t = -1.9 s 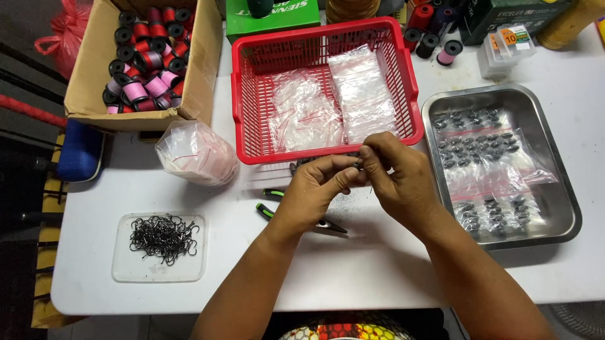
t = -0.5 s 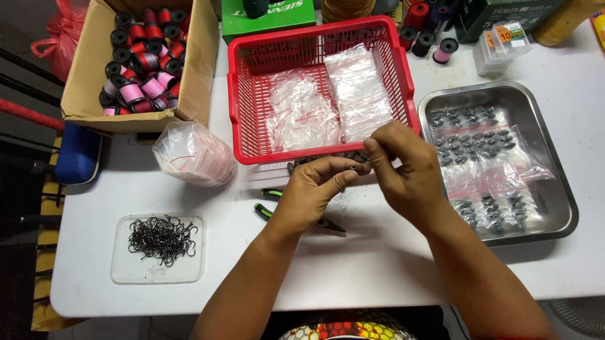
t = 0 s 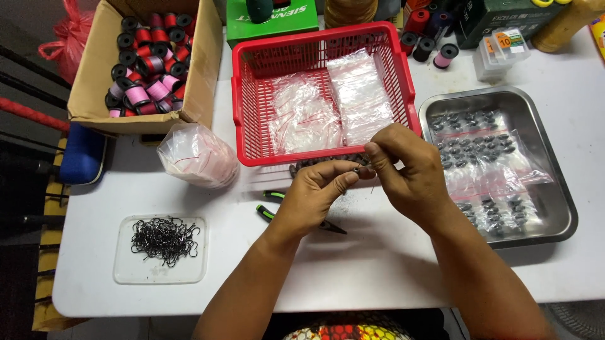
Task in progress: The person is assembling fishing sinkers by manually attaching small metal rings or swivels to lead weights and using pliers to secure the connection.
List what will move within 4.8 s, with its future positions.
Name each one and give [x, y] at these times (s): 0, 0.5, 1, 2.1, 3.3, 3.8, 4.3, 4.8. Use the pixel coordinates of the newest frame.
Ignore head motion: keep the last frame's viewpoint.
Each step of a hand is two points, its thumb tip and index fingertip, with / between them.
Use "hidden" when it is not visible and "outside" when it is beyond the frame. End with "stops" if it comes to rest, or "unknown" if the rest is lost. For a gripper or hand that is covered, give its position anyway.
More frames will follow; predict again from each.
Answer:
left hand: [363, 171]/[370, 164] [370, 177]/[379, 171] [364, 171]/[377, 168] [357, 171]/[375, 171] [356, 171]/[351, 160] [357, 173]/[353, 161] [353, 169]/[356, 160] [351, 172]/[358, 164]
right hand: [364, 142]/[366, 157] [375, 142]/[379, 157] [374, 138]/[375, 154] [362, 149]/[366, 164] [356, 152]/[357, 159] [354, 153]/[354, 164] [354, 156]/[354, 166] [360, 149]/[362, 165]

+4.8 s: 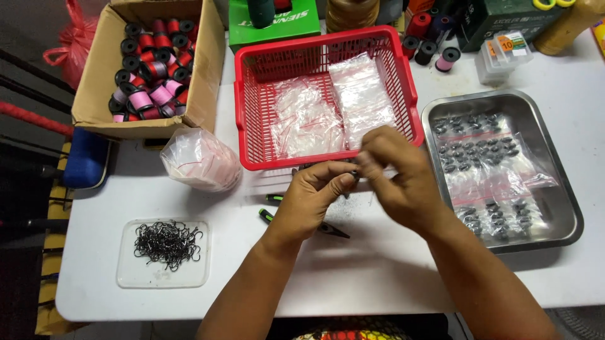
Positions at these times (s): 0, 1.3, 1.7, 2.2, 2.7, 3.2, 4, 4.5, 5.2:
left hand: [350, 174]/[358, 166] [349, 174]/[364, 172] [364, 188]/[363, 173] [366, 184]/[359, 170] [360, 182]/[353, 169] [361, 180]/[357, 170] [363, 178]/[367, 169] [358, 176]/[370, 170] [361, 181]/[368, 171]
right hand: [359, 152]/[362, 168] [365, 149]/[365, 166] [361, 153]/[362, 167] [361, 153]/[362, 165] [347, 163]/[353, 177] [347, 164]/[354, 179] [354, 164]/[357, 177] [360, 156]/[366, 172] [349, 167]/[355, 182]

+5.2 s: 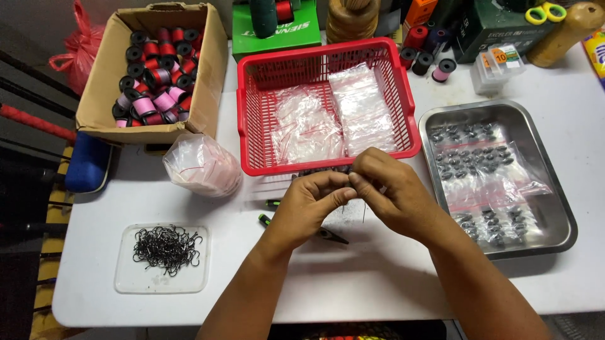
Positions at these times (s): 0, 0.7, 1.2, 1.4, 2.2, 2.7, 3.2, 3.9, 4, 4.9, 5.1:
left hand: [361, 188]/[368, 179] [353, 184]/[352, 175] [354, 183]/[351, 175] [356, 184]/[352, 176] [354, 184]/[356, 177] [355, 184]/[362, 179] [358, 185]/[365, 181] [360, 187]/[355, 180] [360, 189]/[353, 180] [365, 188]/[364, 176] [362, 186]/[364, 177]
right hand: [349, 175]/[356, 189] [358, 169]/[351, 173] [358, 170]/[356, 176] [353, 174]/[351, 184] [353, 175]/[355, 184] [362, 166]/[361, 181] [367, 166]/[367, 178] [364, 164]/[367, 176] [361, 167]/[365, 179] [365, 163]/[367, 179] [360, 172]/[363, 184]

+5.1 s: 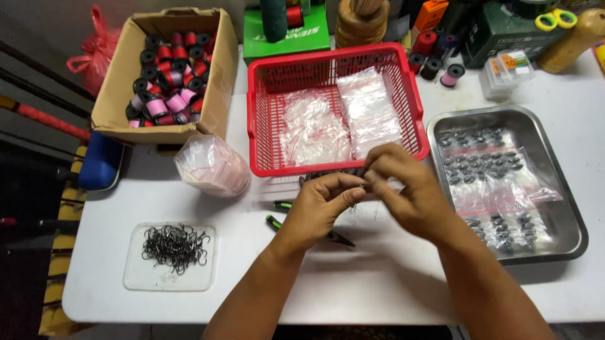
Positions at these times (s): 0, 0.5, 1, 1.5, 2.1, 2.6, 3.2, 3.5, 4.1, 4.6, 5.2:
small gray lead sinker: [364, 186] [364, 188] [362, 191] [361, 189] [360, 187] [361, 185] [364, 186] [361, 188] [361, 184] [359, 181] [349, 172]
thin metal wire needle: [378, 203] [381, 204] [378, 204] [376, 204] hidden hidden [377, 199] [380, 197] [373, 201] [422, 154] [417, 154]
left hand: [370, 188]/[372, 180] [369, 187]/[380, 185] [366, 190]/[380, 192] [367, 193]/[373, 182] [370, 191]/[369, 180] [364, 187]/[369, 180] [366, 188]/[374, 180] [369, 194]/[368, 182] [367, 189]/[367, 178] [360, 186]/[365, 177] [350, 178]/[352, 172]
right hand: [368, 174]/[371, 186] [375, 167]/[376, 181] [374, 167]/[377, 183] [365, 170]/[369, 183] [364, 176]/[367, 187] [361, 173]/[366, 191] [372, 164]/[374, 176] [376, 164]/[378, 177] [369, 166]/[371, 180] [449, 154]/[438, 157] [437, 153]/[429, 157]

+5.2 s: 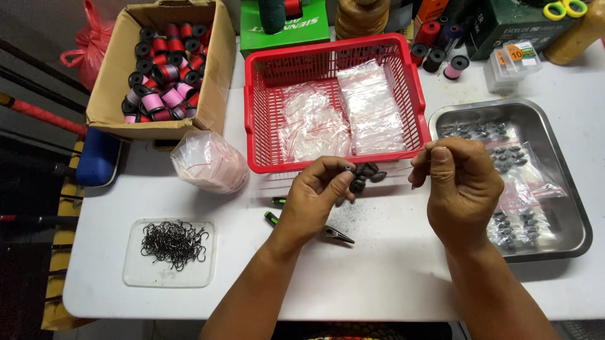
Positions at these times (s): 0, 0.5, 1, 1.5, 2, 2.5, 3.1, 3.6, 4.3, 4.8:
small gray lead sinker: [348, 169] [354, 173] [357, 177] [359, 176] [360, 179] [364, 182] stops
thin metal wire needle: [418, 151] [406, 153] [389, 163] [379, 170] [375, 165] [376, 182] [376, 201] stops
left hand: [349, 176]/[352, 168] [355, 178]/[353, 168] [362, 184]/[359, 170] [363, 185]/[360, 170] [369, 186]/[368, 172] [367, 186]/[371, 173] [365, 186]/[369, 175] [368, 186]/[373, 174] [366, 186]/[380, 184] [364, 187]/[376, 182]
right hand: [439, 150]/[430, 154] [427, 151]/[415, 153] [404, 162]/[394, 161] [392, 164]/[383, 166] [386, 157]/[378, 155] [371, 169]/[364, 174] [370, 170]/[370, 179] [377, 172]/[376, 183] stops

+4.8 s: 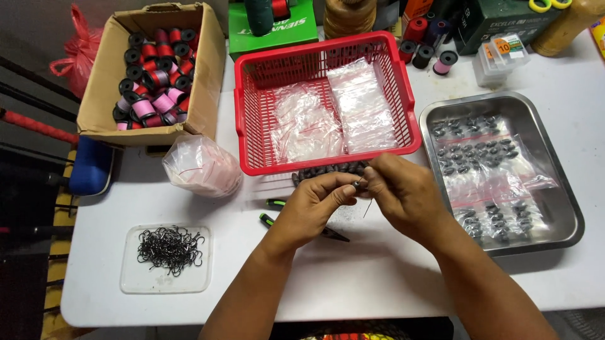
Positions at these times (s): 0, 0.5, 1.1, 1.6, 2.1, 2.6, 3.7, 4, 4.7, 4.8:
left hand: [355, 186]/[368, 180] [356, 187]/[356, 174] [357, 186]/[356, 177] [356, 185]/[356, 177] [356, 186]/[359, 180] [359, 186]/[367, 179] [360, 192]/[362, 182] [360, 190]/[366, 183] [356, 187]/[373, 185] [357, 186]/[373, 180]
right hand: [368, 170]/[370, 182] [359, 173]/[364, 181] [361, 167]/[362, 186] [359, 172]/[364, 189] [359, 177]/[364, 194] [363, 166]/[366, 186] [358, 173]/[365, 191] [364, 170]/[367, 189] [368, 165]/[373, 185] [370, 165]/[375, 183]

